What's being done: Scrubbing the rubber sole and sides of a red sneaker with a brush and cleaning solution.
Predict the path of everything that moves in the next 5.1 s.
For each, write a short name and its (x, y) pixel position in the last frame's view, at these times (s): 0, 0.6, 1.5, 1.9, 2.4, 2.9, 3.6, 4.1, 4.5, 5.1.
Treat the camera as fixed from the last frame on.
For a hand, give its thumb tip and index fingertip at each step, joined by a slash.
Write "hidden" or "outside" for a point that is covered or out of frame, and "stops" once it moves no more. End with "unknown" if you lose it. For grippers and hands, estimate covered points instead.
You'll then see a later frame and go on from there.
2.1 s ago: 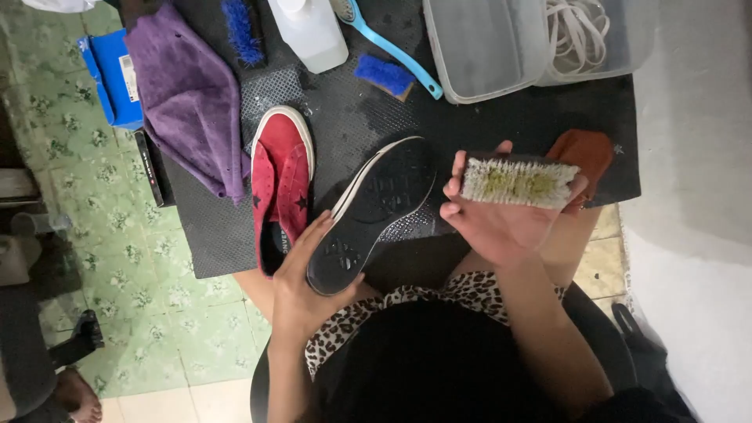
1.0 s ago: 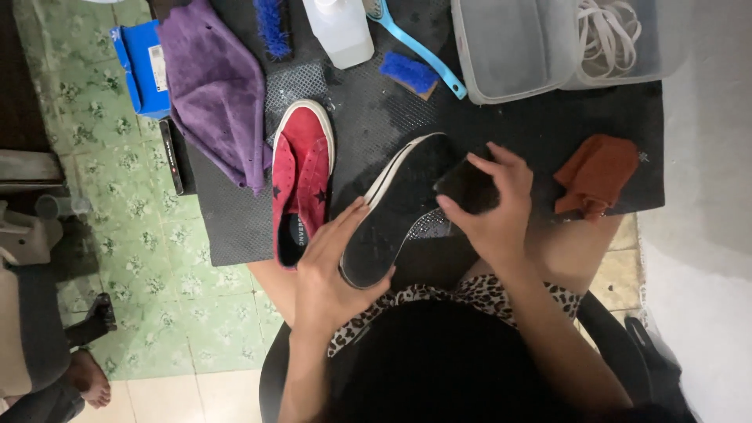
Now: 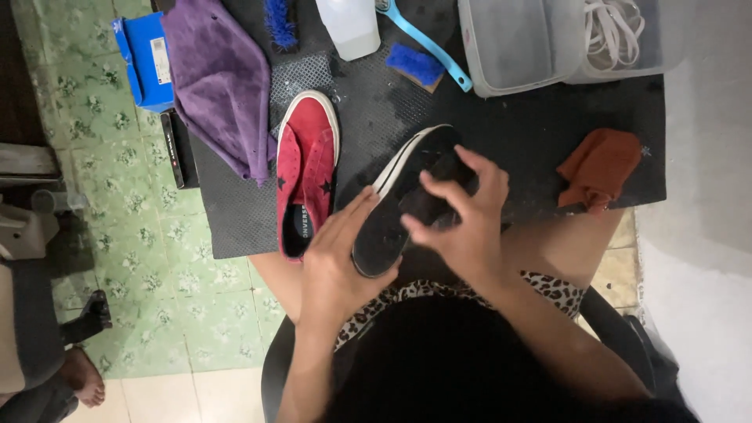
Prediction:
dark scrub brush with white bristles: (439, 193) (486, 184) (591, 15) outside (496, 6) outside outside outside outside outside
left hand: (399, 258)/(380, 197) (394, 262)/(367, 201) (374, 260)/(349, 205) (380, 262)/(351, 206) (381, 262)/(351, 206) (379, 263)/(350, 203) (381, 266)/(352, 204) (383, 267)/(353, 206) (381, 266)/(352, 204) (382, 263)/(352, 199)
right hand: (403, 220)/(421, 184) (532, 173)/(480, 159) (581, 34)/outside (505, 26)/(526, 2) (493, 29)/outside outside outside outside unknown

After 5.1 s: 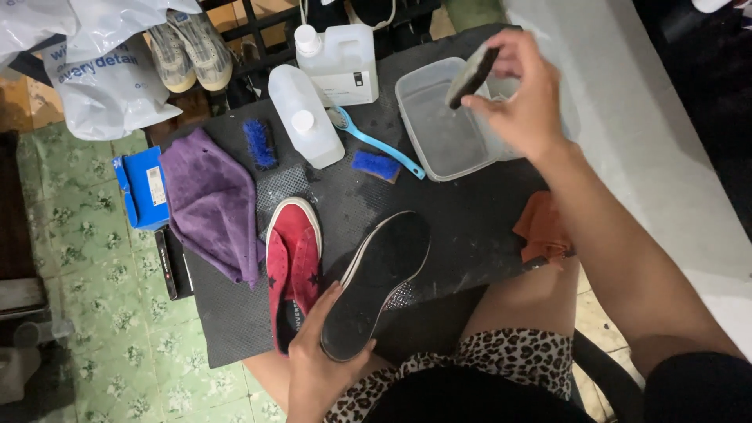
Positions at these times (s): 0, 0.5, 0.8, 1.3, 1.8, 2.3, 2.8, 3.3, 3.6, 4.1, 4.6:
dark scrub brush with white bristles: (471, 75) (459, 102) (467, 102) (483, 105) (438, 131) (543, 143) (553, 212) (527, 210) (544, 190) (565, 181) (527, 194)
orange cloth: (542, 229) (542, 229) (542, 229) (542, 229) (542, 229) (542, 229) (539, 226) (509, 229) (509, 214) stops
right hand: (461, 102)/(492, 45) (450, 124)/(471, 76) (457, 121)/(481, 71) (473, 127)/(500, 80) (436, 151)/(446, 106) (545, 151)/(585, 107) (538, 211)/(566, 185) (517, 233)/(526, 178) (539, 209)/(544, 160) (554, 197)/(571, 156) (516, 210)/(525, 181)

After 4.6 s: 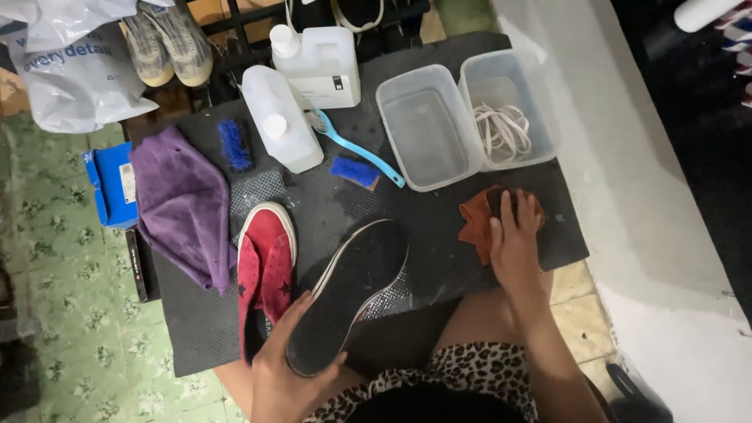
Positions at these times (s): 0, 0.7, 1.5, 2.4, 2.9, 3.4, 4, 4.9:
right hand: (495, 224)/(505, 195) (500, 222)/(508, 186) (514, 211)/(521, 187) (495, 216)/(520, 184) (539, 197)/(536, 201) (493, 212)/(509, 200) (520, 229)/(517, 213) (492, 235)/(523, 189)

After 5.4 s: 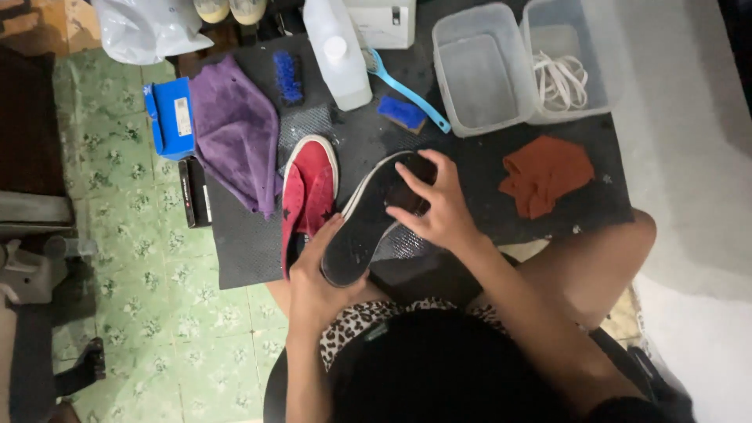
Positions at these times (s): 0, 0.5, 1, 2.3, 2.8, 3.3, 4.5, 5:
red sneaker with black rubber sole: (372, 219) (371, 223) (373, 233) (383, 214) (378, 222) (388, 227) (395, 251) (398, 258)
dark scrub brush with white bristles: (412, 188) (459, 217) (469, 216) (422, 180) (415, 200) (457, 209) (511, 208) (465, 213)
left hand: (370, 274)/(345, 220) (369, 277)/(341, 225) (377, 278)/(343, 234) (377, 266)/(360, 209) (383, 273)/(359, 217) (392, 277)/(363, 224) (386, 321)/(341, 272) (400, 326)/(358, 282)
right hand: (388, 217)/(394, 173) (447, 227)/(468, 189) (504, 210)/(457, 197) (399, 206)/(406, 159) (395, 232)/(399, 182) (445, 222)/(456, 182) (502, 228)/(514, 181) (433, 249)/(458, 190)

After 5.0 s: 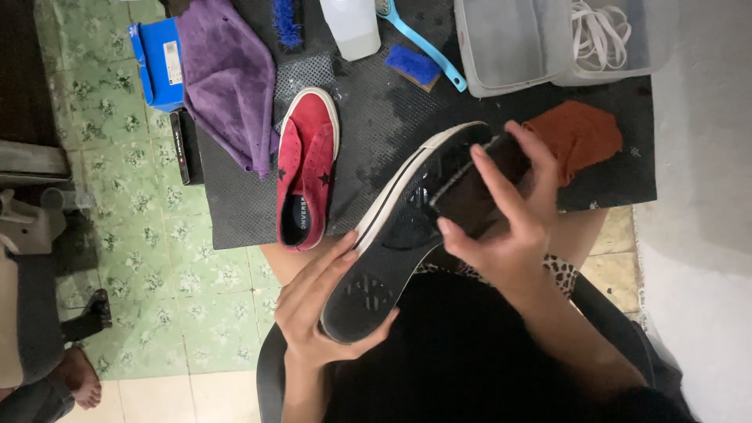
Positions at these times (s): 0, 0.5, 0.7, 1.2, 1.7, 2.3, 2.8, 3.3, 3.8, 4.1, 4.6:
red sneaker with black rubber sole: (399, 230) (389, 212) (399, 229) (387, 225) (384, 230) (390, 228) (394, 195) (412, 201) (423, 192) (407, 197) (405, 196)
dark scrub brush with white bristles: (479, 183) (488, 154) (576, 167) (539, 176) (508, 168) (495, 181) (511, 178) (547, 176) (487, 178) (478, 191) (467, 196)
left hand: (398, 303)/(354, 255) (383, 292)/(339, 237) (375, 320)/(321, 264) (353, 285)/(320, 227) (372, 289)/(333, 231) (387, 291)/(341, 230) (392, 248)/(349, 199) (408, 259)/(400, 215) (409, 257)/(430, 230) (403, 265)/(400, 208) (397, 258)/(381, 195)
right hand: (439, 223)/(473, 157) (454, 184)/(488, 132) (538, 187)/(592, 131) (513, 194)/(550, 148) (472, 192)/(509, 141) (466, 200)/(495, 151) (543, 178)/(514, 162) (589, 174)/(543, 161) (493, 187)/(493, 154) (482, 198)/(484, 164) (465, 204)/(472, 168)

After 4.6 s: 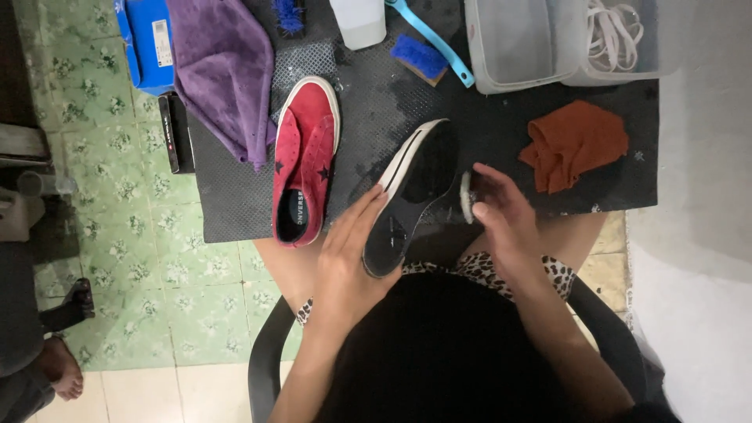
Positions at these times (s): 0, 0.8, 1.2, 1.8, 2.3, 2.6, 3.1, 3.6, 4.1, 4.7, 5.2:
red sneaker with black rubber sole: (410, 196) (403, 191) (402, 192) (396, 186) (409, 186) (407, 177) (389, 172) (391, 180) (404, 176) (386, 184) (397, 188)
dark scrub brush with white bristles: (471, 196) (698, 87) (638, 114) (613, 130) (482, 166) (391, 216) (437, 171) (446, 163) (308, 308) (426, 168) (495, 163)
left hand: (399, 259)/(386, 195) (398, 245)/(370, 190) (394, 246)/(364, 189) (381, 245)/(356, 186) (402, 241)/(378, 185) (393, 241)/(369, 186) (390, 231)/(362, 166) (391, 235)/(361, 171) (394, 225)/(360, 168) (388, 242)/(359, 182) (386, 249)/(354, 196)
right hand: (470, 205)/(477, 168) (690, 130)/(713, 52) (631, 124)/(652, 88) (590, 141)/(626, 104) (487, 175)/(491, 138) (368, 241)/(366, 189) (416, 197)/(427, 142) (426, 174)/(434, 132) (347, 381)/(288, 301) (404, 183)/(403, 145) (510, 170)/(497, 137)

